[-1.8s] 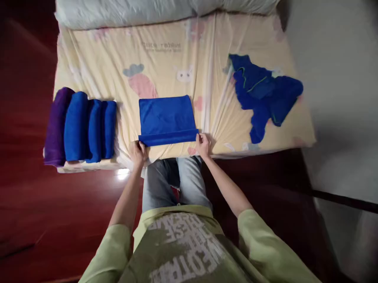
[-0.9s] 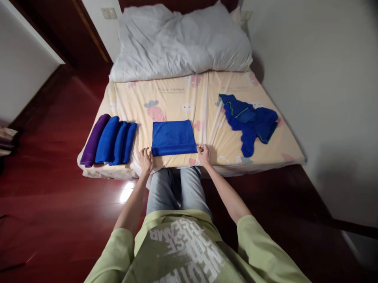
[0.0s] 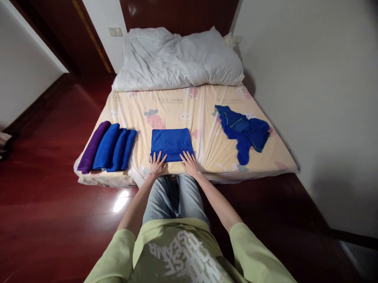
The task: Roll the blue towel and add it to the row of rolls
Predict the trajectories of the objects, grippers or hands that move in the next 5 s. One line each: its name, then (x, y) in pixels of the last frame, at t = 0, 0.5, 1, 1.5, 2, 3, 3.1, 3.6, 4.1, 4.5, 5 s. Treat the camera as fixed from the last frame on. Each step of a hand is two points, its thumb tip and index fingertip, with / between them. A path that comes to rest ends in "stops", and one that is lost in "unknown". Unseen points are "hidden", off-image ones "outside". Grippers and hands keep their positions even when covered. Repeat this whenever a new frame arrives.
small blue towel: (172, 145) (172, 145) (171, 153) stops
left hand: (167, 163)/(167, 155) (161, 160)/(165, 153) (158, 170)/(164, 162) (149, 169)/(155, 164) (151, 165)/(153, 162) (149, 160)/(149, 164) (149, 160)/(149, 164) (149, 161)/(148, 164) (150, 161)/(147, 165) (150, 162)/(149, 158) (153, 167)/(150, 158)
right hand: (181, 163)/(180, 154) (188, 165)/(182, 153) (189, 169)/(182, 161) (194, 167)/(188, 159) (195, 161)/(191, 158) (192, 158)/(193, 160) (192, 158)/(193, 160) (192, 158)/(194, 160) (192, 158)/(194, 161) (193, 160)/(193, 154) (190, 165)/(190, 154)

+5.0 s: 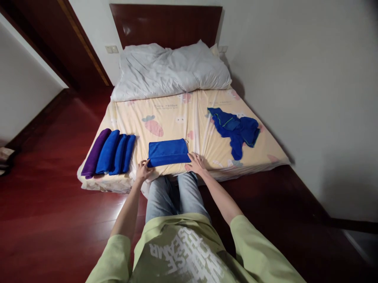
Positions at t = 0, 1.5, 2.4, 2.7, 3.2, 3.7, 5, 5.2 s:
left hand: (153, 169)/(150, 160) (148, 174)/(152, 165) (150, 167)/(149, 167) (149, 165)/(149, 168) (148, 164)/(148, 170) (149, 166)/(148, 170) (150, 168)/(152, 165) (150, 169)/(155, 163)
right hand: (188, 164)/(188, 154) (191, 167)/(187, 161) (190, 161)/(190, 161) (190, 158)/(192, 162) unknown

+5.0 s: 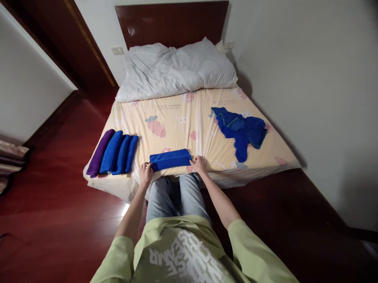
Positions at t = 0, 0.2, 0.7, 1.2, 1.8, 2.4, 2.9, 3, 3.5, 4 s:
left hand: (151, 168)/(153, 165) (152, 169)/(156, 164) (153, 173)/(153, 162) (151, 169)/(154, 163) (148, 173)/(152, 164) (151, 168)/(151, 164) (151, 161)/(151, 162) (150, 160)/(151, 161) stops

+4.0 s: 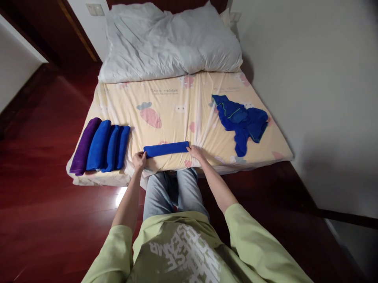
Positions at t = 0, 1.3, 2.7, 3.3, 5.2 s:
small blue towel: (167, 149) (163, 151) (69, 158) (63, 148) (80, 149)
left hand: (146, 152)/(144, 153) (148, 158)/(149, 153) (88, 185)/(90, 181) (85, 176)/(85, 168) (161, 197)/(161, 193)
right hand: (187, 147)/(189, 150) (184, 152)/(182, 148) (103, 127)/(101, 130) (105, 135)/(97, 133) (248, 145)/(249, 139)

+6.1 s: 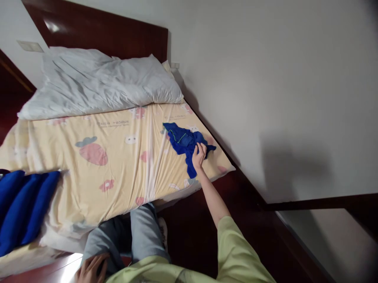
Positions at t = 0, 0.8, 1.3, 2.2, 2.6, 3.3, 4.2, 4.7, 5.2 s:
long blue towel with green trim: (201, 145) (137, 201) (132, 210) (131, 212) (123, 218) (96, 254) (71, 277) (97, 211) (94, 204)
left hand: (105, 263)/(109, 256) (94, 245)/(81, 230) (76, 257)/(80, 252) (91, 270)/(95, 253) outside/(62, 268) outside outside outside outside
right hand: (198, 146)/(196, 142) (86, 245)/(74, 245) (111, 242)/(107, 234) (87, 266)/(89, 263) (114, 242)/(113, 233) outside (159, 201)/(159, 201) (166, 165)/(171, 165) (179, 162)/(182, 160)

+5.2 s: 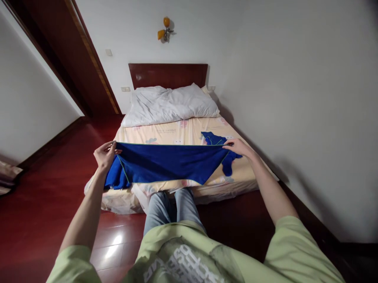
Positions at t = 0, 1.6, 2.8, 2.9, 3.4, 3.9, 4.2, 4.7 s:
long blue towel with green trim: (170, 163) (179, 143) (177, 167) (177, 168) (176, 168) (180, 168) stops
left hand: (117, 143)/(116, 142) (129, 120)/(130, 119) (139, 191)/(141, 189) (139, 191)/(142, 188) (140, 191)/(141, 190) (149, 180)/(150, 178) (158, 167)/(154, 161) (159, 160)/(153, 154)
right hand: (222, 147)/(223, 147) (224, 121)/(224, 121) (216, 177)/(216, 178) (218, 178)/(217, 178) (217, 179)/(217, 175) (192, 170)/(196, 166) stops

